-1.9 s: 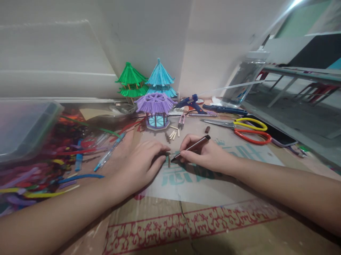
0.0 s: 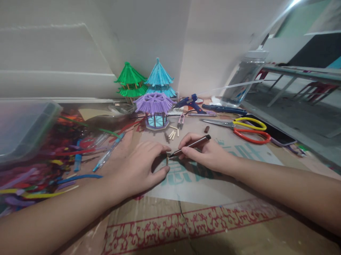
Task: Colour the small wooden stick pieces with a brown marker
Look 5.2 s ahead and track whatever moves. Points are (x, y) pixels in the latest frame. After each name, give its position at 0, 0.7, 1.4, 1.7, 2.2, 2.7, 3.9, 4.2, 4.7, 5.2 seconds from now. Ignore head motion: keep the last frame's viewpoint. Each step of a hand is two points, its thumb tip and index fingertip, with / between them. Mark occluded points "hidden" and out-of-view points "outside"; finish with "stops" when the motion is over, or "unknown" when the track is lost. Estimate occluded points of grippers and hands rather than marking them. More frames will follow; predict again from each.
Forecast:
brown marker pen: (190, 147) (189, 147) (198, 145) (197, 139) (191, 144) (188, 144) (198, 149) (198, 153) stops
small wooden stick piece: (167, 160) (167, 158) (166, 156) (175, 160) (177, 162) (177, 163) (172, 158) stops
left hand: (166, 166)/(169, 154) (166, 164)/(168, 155) (167, 162)/(167, 154) (172, 165)/(175, 153) (178, 170)/(179, 156) (177, 173)/(177, 158) (172, 167)/(169, 157) stops
right hand: (180, 151)/(181, 151) (180, 150)/(180, 151) (184, 146)/(178, 148) (183, 150)/(189, 148) (176, 160)/(183, 151) (175, 162)/(182, 152) (181, 151)/(186, 152) (181, 157)/(188, 157) stops

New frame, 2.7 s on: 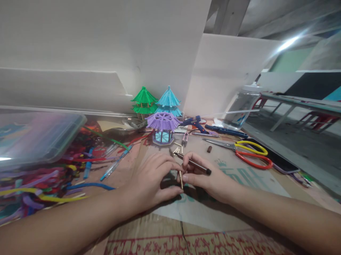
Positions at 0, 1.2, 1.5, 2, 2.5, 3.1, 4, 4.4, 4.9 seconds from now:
brown marker pen: (192, 162) (201, 167) (201, 172) (200, 171) (200, 171) (202, 168) (202, 174) stops
small wooden stick piece: (181, 180) (175, 175) (175, 175) (175, 175) (175, 175) (175, 174) stops
left hand: (181, 190)/(181, 175) (175, 184)/(173, 173) (175, 183)/(172, 175) (174, 184)/(171, 175) (173, 183)/(171, 175) stops
right hand: (180, 178)/(187, 169) (186, 168)/(190, 170) (185, 174)/(192, 175) (185, 173)/(190, 174) (186, 172)/(190, 175) (187, 168)/(188, 170) (186, 176)/(188, 176) stops

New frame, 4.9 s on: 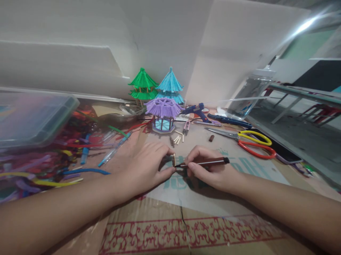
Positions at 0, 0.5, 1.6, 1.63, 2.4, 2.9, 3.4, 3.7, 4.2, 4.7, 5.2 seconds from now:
brown marker pen: (202, 163) (202, 163) (202, 162) (202, 162) (203, 154) (199, 152) (197, 151) (197, 152) (200, 152) (207, 149) (209, 152)
small wooden stick piece: (174, 160) (174, 160) (174, 160) (174, 160) (174, 160) (182, 165) (183, 166) (182, 166) (179, 164) (176, 160) (175, 157)
left hand: (173, 168)/(171, 160) (173, 168)/(171, 159) (173, 168)/(170, 160) (173, 167)/(170, 160) (173, 168)/(172, 159) (178, 174)/(186, 160) (178, 175)/(186, 161) (178, 175)/(184, 160) (175, 172)/(181, 159) (174, 168)/(175, 156) (174, 166)/(175, 155)
right hand: (187, 165)/(190, 167) (187, 164)/(189, 166) (187, 164)/(189, 167) (187, 164)/(189, 167) (191, 155)/(185, 157) (185, 160)/(189, 156) (184, 162)/(188, 154) (181, 164)/(188, 156) (186, 156)/(187, 155) (199, 144)/(187, 143) (193, 150)/(196, 155)

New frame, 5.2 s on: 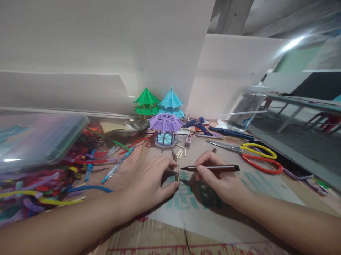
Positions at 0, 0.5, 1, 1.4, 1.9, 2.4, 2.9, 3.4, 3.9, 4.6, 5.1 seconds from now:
brown marker pen: (210, 169) (205, 171) (203, 175) (203, 172) (203, 170) (201, 170) (201, 170) (202, 173) (202, 174) (202, 173) (201, 168)
left hand: (176, 183)/(177, 171) (176, 184)/(176, 174) (175, 184)/(175, 174) stops
right hand: (195, 166)/(198, 171) (192, 170)/(192, 172) (188, 177)/(191, 179) (189, 171)/(190, 174) (188, 172)/(191, 173) (187, 171)/(190, 172) (187, 172)/(190, 174) (187, 175)/(192, 177) (187, 177)/(192, 179) (187, 176)/(192, 178) (187, 170)/(190, 171)

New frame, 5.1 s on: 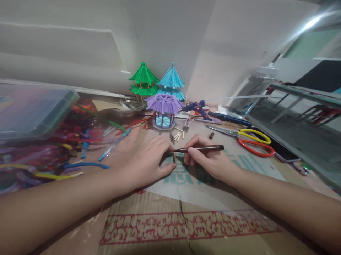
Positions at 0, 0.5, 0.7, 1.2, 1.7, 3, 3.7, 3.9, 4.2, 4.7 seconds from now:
left hand: (173, 163)/(172, 156) (174, 164)/(172, 157) (175, 166)/(172, 160) (172, 169)/(172, 166) (171, 170)/(174, 168) (171, 171)/(176, 168) (172, 170)/(177, 167) (174, 170)/(175, 166) stops

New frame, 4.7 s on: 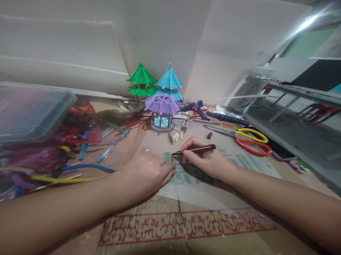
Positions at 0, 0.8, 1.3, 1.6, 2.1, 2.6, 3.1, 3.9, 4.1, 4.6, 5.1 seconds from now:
left hand: (172, 171)/(171, 167) (164, 171)/(171, 171) (167, 172)/(169, 170) (170, 170)/(169, 168) (168, 162)/(161, 165) (167, 164)/(161, 167) stops

